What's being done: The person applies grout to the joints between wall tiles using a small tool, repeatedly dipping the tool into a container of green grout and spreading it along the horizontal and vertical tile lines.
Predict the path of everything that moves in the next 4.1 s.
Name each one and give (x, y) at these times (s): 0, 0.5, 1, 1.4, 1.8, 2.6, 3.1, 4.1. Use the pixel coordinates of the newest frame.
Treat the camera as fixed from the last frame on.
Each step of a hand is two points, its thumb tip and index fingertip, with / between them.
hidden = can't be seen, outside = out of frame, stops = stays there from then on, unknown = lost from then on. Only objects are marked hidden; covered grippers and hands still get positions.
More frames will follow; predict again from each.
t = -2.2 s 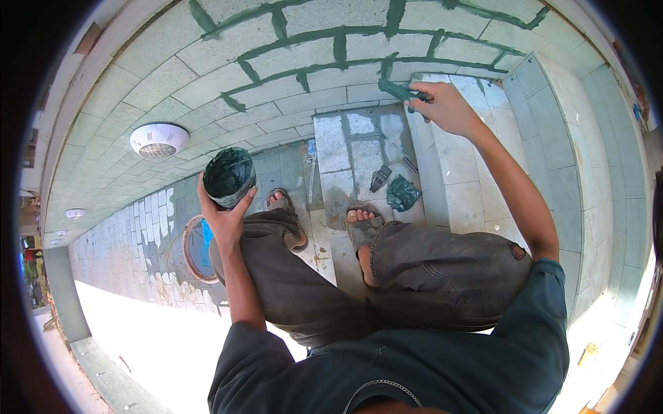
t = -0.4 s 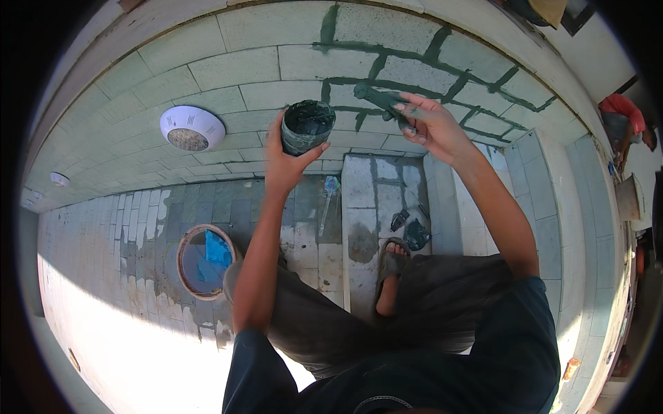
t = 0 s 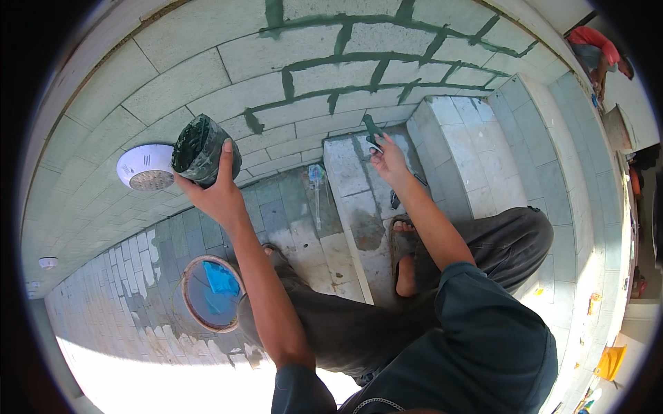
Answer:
plastic cup of green grout: (205, 151) (185, 169) (185, 171) (197, 162) (188, 167) stops
small grout spreading tool: (372, 129) (425, 116) (406, 114) (375, 119) (400, 117) (374, 121) (413, 112) (386, 113)
left hand: (228, 143)/(186, 150) (201, 157)/(162, 168) (205, 160)/(163, 170) (220, 151)/(176, 160) (212, 155)/(168, 164) unknown
right hand: (377, 136)/(377, 130) (417, 120)/(421, 119) (400, 115)/(404, 116) (370, 123)/(375, 121) (400, 123)/(404, 123) (376, 125)/(379, 124) (411, 114)/(415, 117) (393, 115)/(396, 112)

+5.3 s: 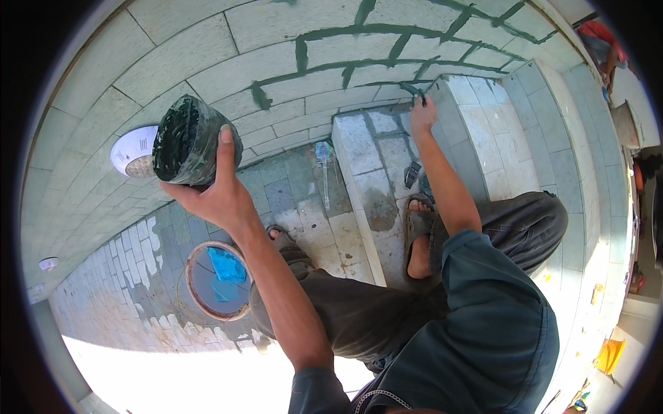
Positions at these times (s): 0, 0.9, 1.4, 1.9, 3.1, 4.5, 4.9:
plastic cup of green grout: (195, 142) (195, 141) (197, 139) (192, 143) (198, 139) (307, 120) (282, 114)
small grout spreading tool: (412, 91) (365, 91) (379, 93) (321, 113) (310, 112) (314, 114) (304, 93)
left hand: (227, 128)/(171, 141) (230, 128)/(175, 142) (229, 128)/(173, 141) (227, 130)/(172, 143) (232, 127)/(176, 141) (323, 145)/(276, 100) (306, 136)/(248, 100)
right hand: (416, 94)/(417, 92) (365, 96)/(368, 92) (368, 97)/(371, 96) (322, 120)/(323, 115) (307, 119)/(311, 114) (321, 119)/(303, 109) (316, 99)/(308, 90)

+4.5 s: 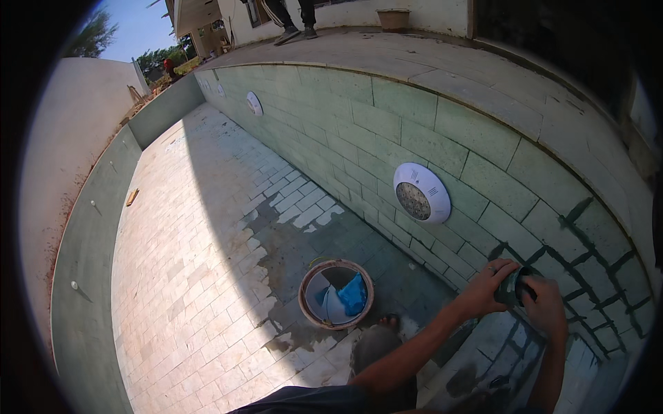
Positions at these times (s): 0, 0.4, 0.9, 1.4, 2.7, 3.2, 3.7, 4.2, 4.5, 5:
plastic cup of green grout: (516, 288) (513, 274) (472, 237) (464, 233) (475, 236) (490, 244) (527, 290) (527, 303) (528, 297) (476, 232)
small grout spreading tool: (525, 289) (532, 275) (539, 287) (509, 303) (504, 286) (541, 287) (533, 290) (534, 309) (543, 302) (534, 291)
left hand: (506, 307)/(517, 264) (508, 294)/(510, 250) (490, 256)/(457, 221) (484, 250)/(449, 218) (495, 255)/(463, 222) (501, 266)/(480, 224) (520, 310)/(529, 269) (518, 324)/(534, 283) (520, 316)/(530, 274) (494, 250)/(461, 217)
right hand: (525, 294)/(524, 281) (533, 283)/(534, 275) (540, 304)/(543, 292) (505, 308)/(509, 304) (504, 290)/(507, 286) (537, 299)/(541, 290) (538, 307)/(535, 297) (542, 317)/(536, 305) (550, 312)/(548, 302) (530, 303)/(533, 298)

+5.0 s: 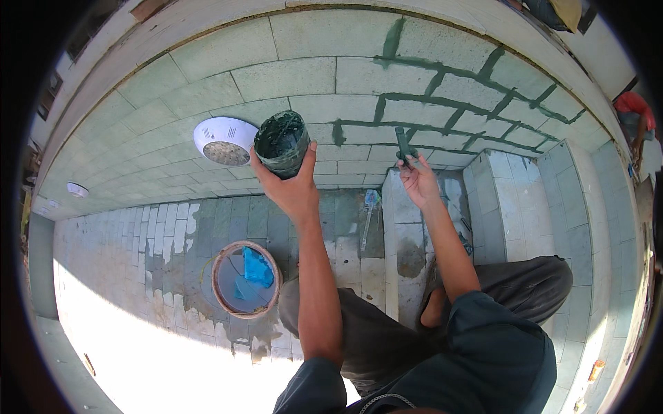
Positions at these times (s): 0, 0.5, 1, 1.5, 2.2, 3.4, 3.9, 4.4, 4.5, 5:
plastic cup of green grout: (282, 144) (263, 156) (265, 156) (260, 157) (260, 157) (261, 158) (256, 163) (279, 146) (279, 148) (263, 155)
small grout spreading tool: (404, 145) (372, 168) (367, 156) (327, 163) (386, 159) (330, 163) (373, 151) (408, 158) (410, 157) (389, 155)
left hand: (314, 145)/(257, 143) (296, 155)/(242, 153) (300, 154)/(244, 152) (297, 155)/(241, 153) (296, 155)/(241, 154) (296, 157)/(242, 154) (297, 155)/(242, 156) (304, 150)/(248, 150) (302, 152)/(248, 152) (295, 154)/(242, 152)
right hand: (408, 158)/(408, 152) (371, 174)/(375, 170) (359, 158)/(370, 156) (329, 165)/(329, 161) (384, 163)/(387, 161) (329, 169)/(335, 166) (380, 154)/(387, 149) (405, 166)/(413, 157) (402, 165)/(409, 159) (379, 158)/(388, 157)

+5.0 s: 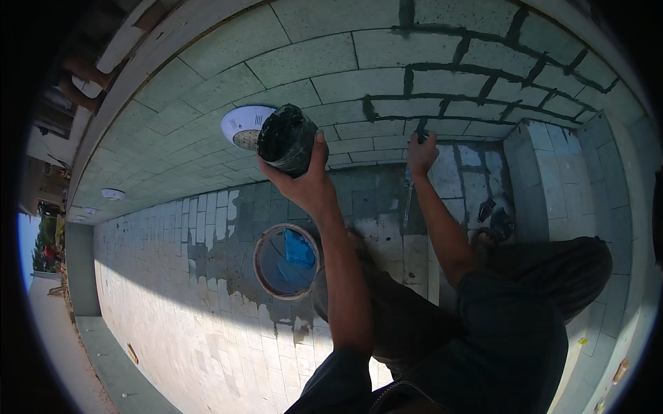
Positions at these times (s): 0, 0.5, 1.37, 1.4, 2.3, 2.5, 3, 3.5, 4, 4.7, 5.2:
plastic cup of green grout: (287, 140) (289, 140) (284, 142) (284, 143) (295, 132) (302, 127) (449, 156) (477, 222) (476, 233) (476, 226) (366, 146)
small grout spreading tool: (422, 130) (349, 139) (361, 135) (358, 137) (345, 149) (349, 175) (504, 169) (494, 224) (493, 219) (491, 213) (476, 123)
left hand: (320, 136)/(265, 139) (321, 136)/(270, 137) (319, 136)/(264, 141) (319, 136)/(264, 141) (332, 129)/(272, 130) (341, 128)/(281, 122) (455, 180)/(434, 129) (471, 244)/(479, 200) (473, 254)/(480, 209) (477, 249)/(472, 203) (397, 168)/(342, 133)
right hand: (412, 133)/(421, 133) (351, 146)/(358, 138) (357, 142)/(366, 134) (357, 143)/(366, 135) (349, 158)/(353, 147) (360, 182)/(356, 171) (513, 180)/(509, 162) (511, 229)/(504, 217) (501, 239)/(492, 227) (502, 216)/(493, 203) (493, 129)/(484, 122)

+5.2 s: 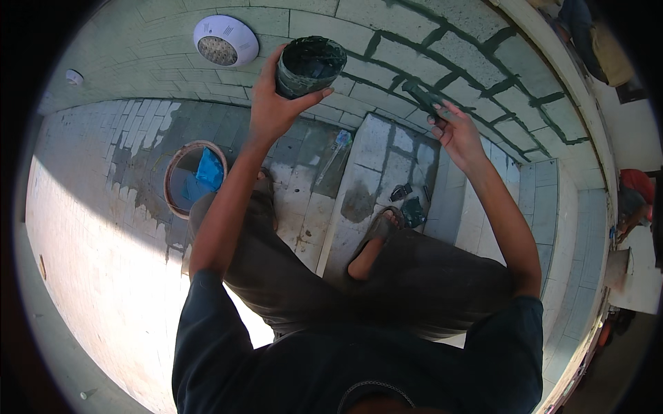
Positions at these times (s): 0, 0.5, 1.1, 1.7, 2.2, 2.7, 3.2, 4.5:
plastic cup of green grout: (310, 67) (222, 73) (216, 77) (223, 80) (225, 79) (229, 77) stops
small grout spreading tool: (425, 99) (364, 121) (373, 98) (373, 98) (368, 104) (364, 106) (361, 107) (357, 114)
left hand: (328, 95)/(296, 51) (246, 83)/(207, 65) (241, 96)/(211, 74) (249, 105)/(220, 76) (248, 103)/(219, 74) (251, 102)/(222, 71) (254, 103)/(224, 74) (259, 109)/(220, 73)
right hand: (439, 110)/(433, 103) (368, 124)/(370, 120) (374, 107)/(377, 102) (374, 105)/(377, 102) (371, 109)/(376, 106) (366, 112)/(371, 109) (363, 114)/(367, 110) (364, 112)/(362, 115)

